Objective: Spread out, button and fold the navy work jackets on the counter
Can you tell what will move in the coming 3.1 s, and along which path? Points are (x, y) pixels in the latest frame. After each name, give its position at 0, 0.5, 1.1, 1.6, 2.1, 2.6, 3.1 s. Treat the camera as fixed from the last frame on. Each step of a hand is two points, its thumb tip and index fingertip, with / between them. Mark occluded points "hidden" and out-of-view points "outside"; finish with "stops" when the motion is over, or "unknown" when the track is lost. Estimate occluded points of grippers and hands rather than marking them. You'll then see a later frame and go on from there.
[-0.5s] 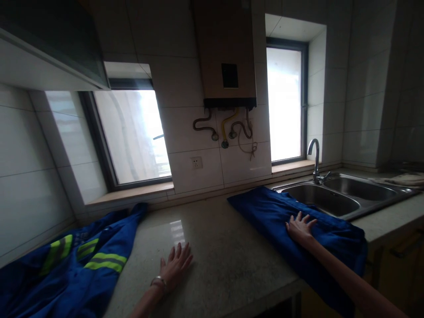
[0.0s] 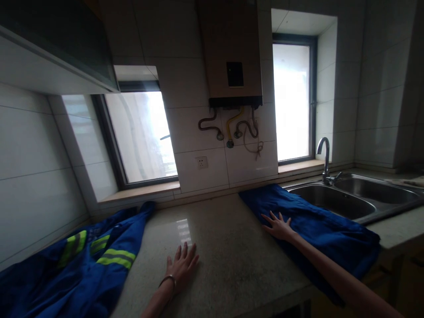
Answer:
folded navy work jacket: (311, 230) (320, 227) (334, 233) stops
navy jacket with reflective stripes: (103, 268) (103, 268) hidden hidden (153, 281) (190, 284) (181, 280)
right hand: (263, 226)/(263, 215) (270, 217)/(272, 209) unknown

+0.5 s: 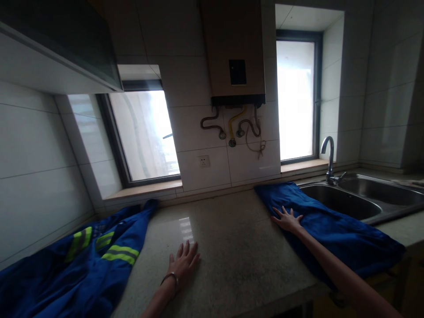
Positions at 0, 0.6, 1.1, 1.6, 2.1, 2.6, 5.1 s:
folded navy work jacket: (325, 228) (339, 235) stops
navy jacket with reflective stripes: (107, 265) hidden hidden (155, 278) (192, 282) (183, 278) (238, 281)

